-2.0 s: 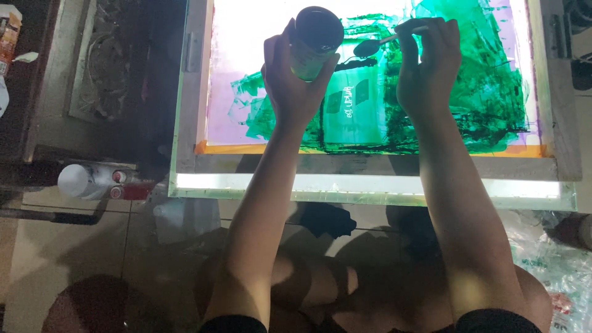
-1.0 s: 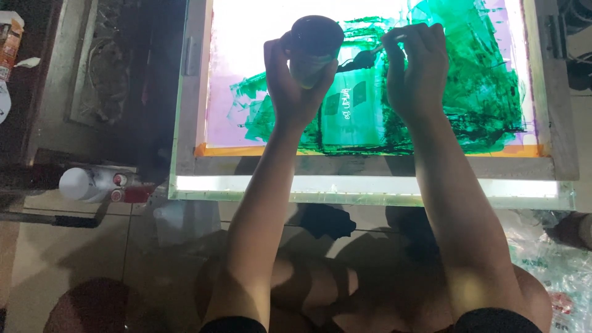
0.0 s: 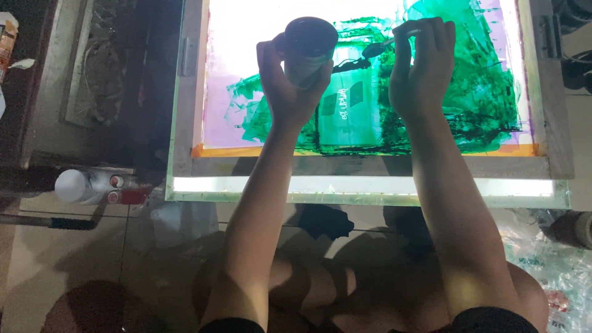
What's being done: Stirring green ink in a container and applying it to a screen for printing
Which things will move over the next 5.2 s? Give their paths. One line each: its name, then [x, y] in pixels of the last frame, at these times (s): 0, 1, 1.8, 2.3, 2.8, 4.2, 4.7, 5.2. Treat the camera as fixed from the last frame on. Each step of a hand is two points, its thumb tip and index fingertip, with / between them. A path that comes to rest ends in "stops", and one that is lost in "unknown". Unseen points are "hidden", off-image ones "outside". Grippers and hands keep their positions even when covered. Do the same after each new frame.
jar of dark green ink: [307, 51] [307, 49] [305, 48] [304, 47] [304, 46] [301, 46] [296, 45] [296, 45]
white plastic spoon: [388, 43] [382, 46] [370, 49] [364, 50] [359, 51] [354, 59] [355, 54] [383, 36]
left hand: [328, 61]/[292, 37] [328, 60]/[291, 37] [326, 59]/[289, 36] [326, 58]/[287, 37] [327, 57]/[285, 34] [325, 57]/[283, 34] [320, 56]/[277, 32] [319, 55]/[277, 33]
right hand: [398, 34]/[398, 34] [387, 38]/[388, 37] [377, 49]/[374, 43] [374, 51]/[370, 44] [369, 56]/[364, 50] [361, 61]/[357, 53] [365, 57]/[362, 50] [401, 30]/[402, 35]

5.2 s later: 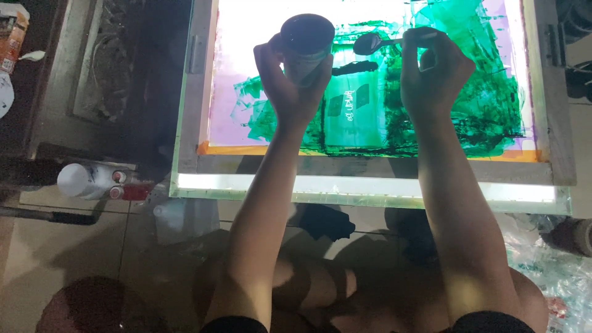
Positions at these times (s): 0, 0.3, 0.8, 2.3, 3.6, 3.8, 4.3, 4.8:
white plastic spoon: [390, 42] [396, 39] [397, 41] [378, 54] [369, 49] [361, 56] [375, 55] [397, 50]
right hand: [408, 37]/[408, 41] [420, 31]/[419, 35] [423, 29]/[421, 36] [389, 50]/[387, 49] [384, 50]/[383, 45] [373, 54]/[374, 48] [390, 51]/[385, 51] [418, 40]/[418, 44]

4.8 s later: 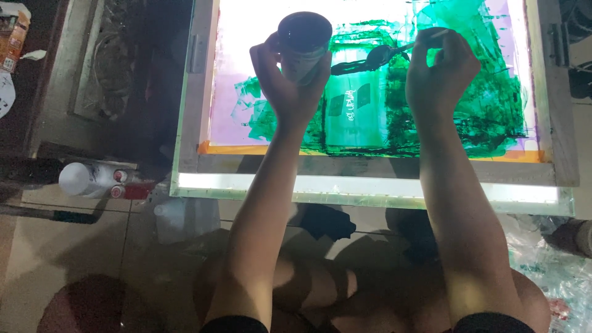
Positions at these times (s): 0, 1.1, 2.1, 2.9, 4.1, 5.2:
jar of dark green ink: [303, 46] [302, 47] [304, 48] [312, 48] [312, 52] [324, 55]
white plastic spoon: [400, 49] [398, 51] [389, 51] [398, 41] [410, 35] [400, 46]
left hand: [325, 56]/[283, 32] [324, 56]/[285, 33] [325, 58]/[287, 35] [330, 63]/[296, 38] [327, 66]/[304, 50] [337, 73]/[310, 39]
right hand: [421, 39]/[421, 42] [414, 42]/[414, 48] [395, 47]/[394, 45] [411, 40]/[412, 41] [441, 25]/[441, 32] [433, 42]/[433, 41]

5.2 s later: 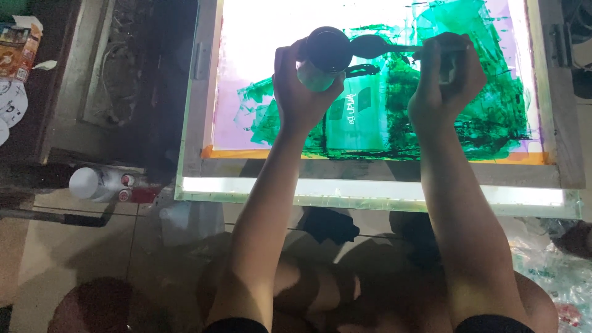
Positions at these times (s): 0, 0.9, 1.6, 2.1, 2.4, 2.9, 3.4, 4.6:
jar of dark green ink: [324, 58] [324, 58] [328, 61] [334, 63] stops
white plastic spoon: [400, 48] [386, 56] [367, 68] [369, 64] [385, 53] [373, 69] [377, 66] [395, 56]
left hand: [338, 75]/[310, 43] [340, 74]/[311, 46] [345, 76]/[315, 46] [347, 80]/[319, 46] stops
right hand: [432, 44]/[432, 43] [412, 51]/[412, 54] [377, 69]/[383, 71] [395, 60]/[394, 60] [420, 47]/[419, 47] [384, 69]/[386, 69] [408, 58]/[405, 61] [427, 50]/[423, 50]

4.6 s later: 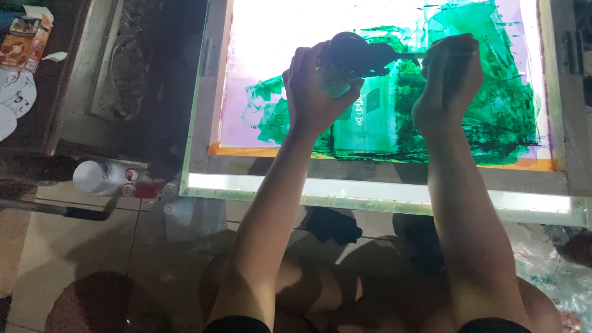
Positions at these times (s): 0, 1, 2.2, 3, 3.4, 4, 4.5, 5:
jar of dark green ink: [342, 63] [352, 64] [324, 64] [328, 222] [322, 245] [348, 250] [340, 240] [313, 267]
white plastic spoon: [407, 56] [383, 65] hidden [349, 230] [345, 256] [367, 260] [326, 238] [263, 258]
small black rag: [331, 225] [331, 225] [331, 225] [351, 220] [362, 218] [401, 235] [398, 231] [421, 224]
left hand: [359, 82]/[330, 45] [363, 87]/[339, 49] [332, 83]/[313, 49] [347, 244]/[318, 205] [342, 272]/[325, 235] [371, 274]/[346, 233] [329, 261]/[338, 230] [321, 297]/[336, 239]
right hand: [440, 50]/[436, 50] [377, 71]/[375, 44] [433, 56]/[440, 47] [318, 229]/[322, 214] [358, 226]/[377, 203] [411, 238]/[401, 222] [410, 230]/[405, 210] [435, 212]/[424, 201]

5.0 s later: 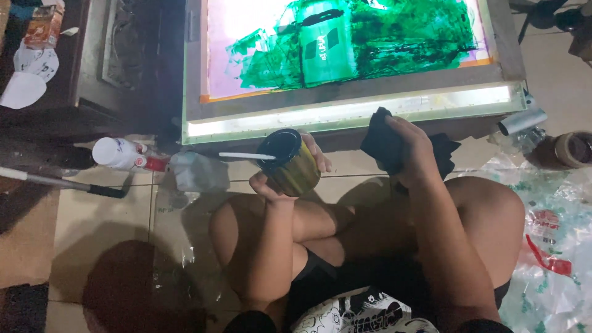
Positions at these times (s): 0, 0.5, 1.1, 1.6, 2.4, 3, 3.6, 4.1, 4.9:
jar of dark green ink: [290, 162] [254, 150] [142, 146] [183, 103] [190, 92] [224, 90] hidden hidden [222, 91]
white plastic spoon: [248, 155] [274, 157] [154, 132] [195, 93] [203, 89] hidden hidden hidden hidden
small black rag: [384, 142] [333, 165] [333, 181] [335, 160] [342, 187] stops
left hand: [298, 184]/[307, 140] [282, 172]/[240, 131] [168, 146]/[127, 143] [199, 107]/[170, 100] [206, 111]/[179, 93] [226, 112]/[214, 97] [217, 131]/[210, 119] [228, 146]/[226, 139] [247, 124]/[249, 126]
right hand: [386, 116]/[382, 119] [329, 166]/[328, 163] [323, 178]/[322, 165] [322, 159]/[328, 153] [205, 80]/[176, 66] [230, 60]/[231, 47] [230, 64]/[231, 53] [253, 67]/[254, 58] [189, 73]/[193, 66]

